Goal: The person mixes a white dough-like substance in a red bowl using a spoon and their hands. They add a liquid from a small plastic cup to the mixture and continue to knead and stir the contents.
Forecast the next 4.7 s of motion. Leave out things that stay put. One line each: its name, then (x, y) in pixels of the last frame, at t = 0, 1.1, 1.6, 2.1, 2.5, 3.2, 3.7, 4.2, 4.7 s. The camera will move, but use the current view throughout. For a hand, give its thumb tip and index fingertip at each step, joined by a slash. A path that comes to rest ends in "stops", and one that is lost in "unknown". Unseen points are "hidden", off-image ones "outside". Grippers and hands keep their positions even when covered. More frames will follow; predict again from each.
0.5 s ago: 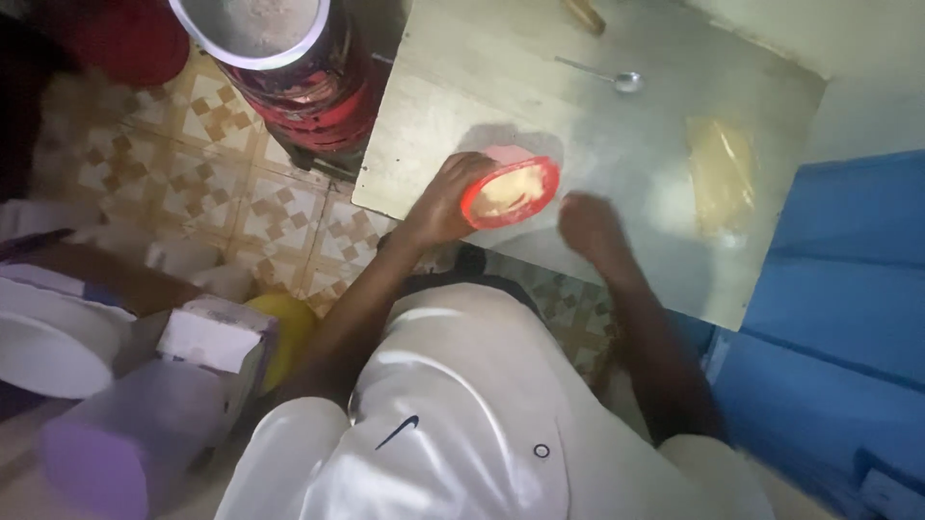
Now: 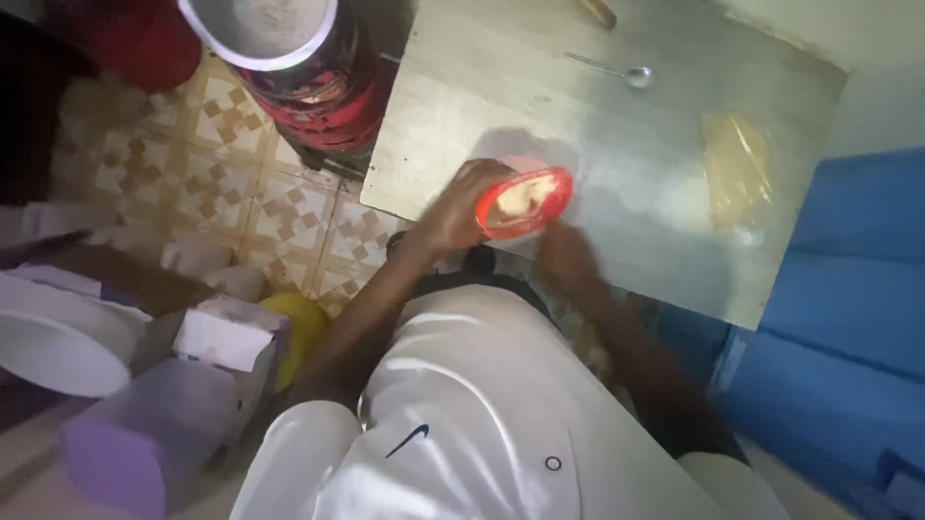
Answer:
red plastic bowl: (523, 202) (500, 193) (507, 210) (514, 201) (519, 191) (513, 189) (514, 191) (518, 206) (517, 193)
metal mixing spoon: (526, 218) (499, 212) (537, 215) (536, 207) (541, 200) (532, 199) (532, 206) (542, 220) (541, 214)
left hand: (516, 227)/(512, 175) (488, 230)/(487, 173) (495, 232)/(498, 188) (503, 223)/(506, 177) (511, 212)/(515, 172) (492, 213)/(499, 165) (494, 221)/(503, 164) (499, 228)/(513, 179) (519, 192)/(508, 195)
right hand: (552, 238)/(549, 239) (519, 218)/(517, 229) (574, 231)/(572, 233) (555, 213)/(555, 221) (559, 208)/(555, 221) (545, 211)/(545, 215) (548, 223)/(550, 234) (573, 219)/(576, 236) (561, 218)/(558, 237)

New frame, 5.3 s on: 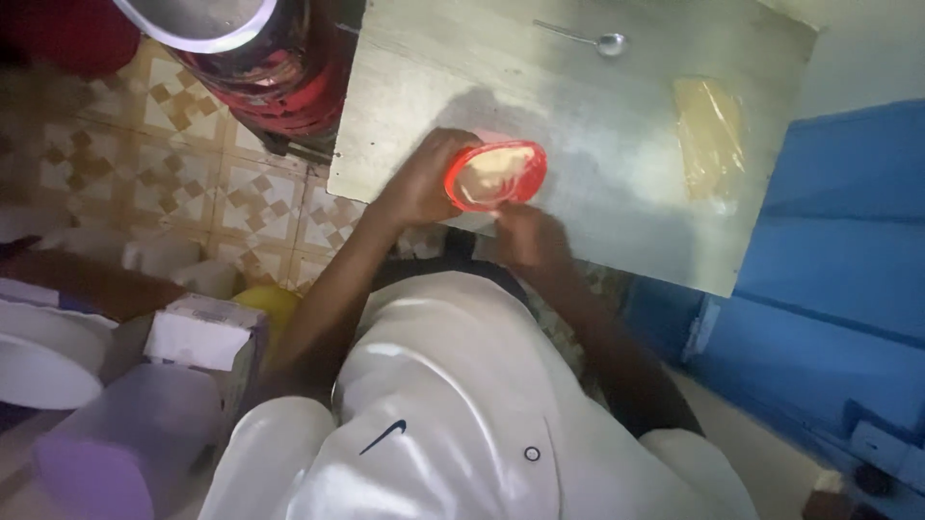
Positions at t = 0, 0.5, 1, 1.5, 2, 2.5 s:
red plastic bowl: (496, 175) (494, 182) (490, 191) (479, 192) (478, 162) (455, 97)
metal mixing spoon: (487, 207) (515, 186) (485, 205) (501, 182) (514, 176) (445, 108)
left hand: (467, 203)/(486, 152) (463, 224)/(471, 156) (462, 225)/(471, 156) (456, 221)/(462, 156) (458, 201)/(457, 137) (421, 122)/(388, 46)
right hand: (497, 215)/(503, 224) (523, 212)/(521, 226) (516, 197)/(521, 212) (517, 186)/(527, 198) (533, 183)/(539, 193) (480, 145)/(500, 132)

